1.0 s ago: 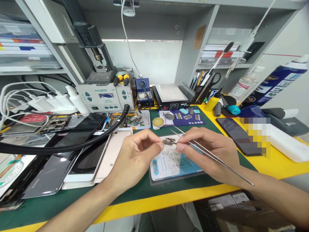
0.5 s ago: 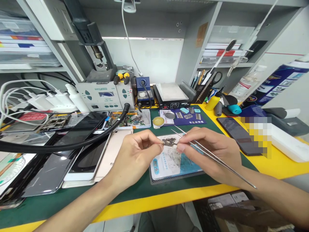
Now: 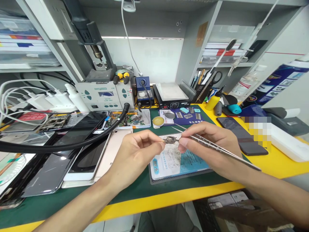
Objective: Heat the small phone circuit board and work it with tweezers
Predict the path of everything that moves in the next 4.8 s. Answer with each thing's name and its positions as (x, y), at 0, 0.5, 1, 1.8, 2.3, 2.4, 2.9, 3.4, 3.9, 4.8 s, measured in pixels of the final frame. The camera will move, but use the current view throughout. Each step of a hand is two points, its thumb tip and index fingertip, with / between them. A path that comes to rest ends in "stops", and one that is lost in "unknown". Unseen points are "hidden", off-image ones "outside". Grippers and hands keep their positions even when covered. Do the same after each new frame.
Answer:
small phone circuit board: (171, 140) (173, 138) (172, 138) (172, 138) (172, 139) (172, 139) (172, 140) (173, 143) (167, 145) (169, 149)
long metal tweezers: (217, 148) (216, 139) (216, 140) (215, 138) (214, 138) (214, 138) (212, 136) (208, 138) (214, 137) (224, 159)
left hand: (167, 144)/(164, 149) (167, 143)/(168, 146) (173, 142)/(166, 150) (168, 139)/(163, 146) (171, 141)/(166, 149) (171, 140)/(165, 149) (171, 146)/(165, 136) (173, 151)/(176, 142) (171, 150)/(167, 145) (169, 156)/(173, 150)
right hand: (181, 141)/(184, 140) (183, 137)/(185, 134) (181, 140)/(184, 135) (182, 138)/(184, 133) (182, 138)/(184, 135) (182, 138)/(184, 134) (182, 137)/(184, 135) (181, 142)/(180, 140) (186, 134)/(184, 133) (188, 157)/(184, 153)

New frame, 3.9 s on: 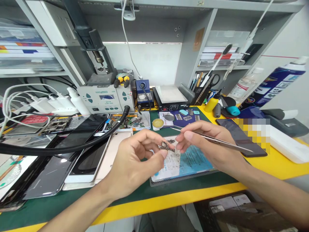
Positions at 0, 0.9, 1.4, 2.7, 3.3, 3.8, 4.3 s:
small phone circuit board: (166, 147) (168, 151) (169, 150) (167, 147) (165, 145) (160, 143) (158, 141)
long metal tweezers: (211, 139) (220, 160) (220, 160) (224, 158) (224, 160) (219, 165) (220, 166)
left hand: (169, 151)/(166, 147) (168, 157)/(172, 152) (171, 152)/(175, 152) (168, 150)/(171, 151) (166, 146)/(170, 147) (164, 146)/(167, 141) (163, 141)/(164, 140)
right hand: (185, 136)/(182, 135) (187, 158)/(182, 155) (186, 157)/(181, 154) (188, 153)/(183, 154) (188, 156)/(181, 155) (187, 159)/(180, 159) (188, 158)/(182, 158)

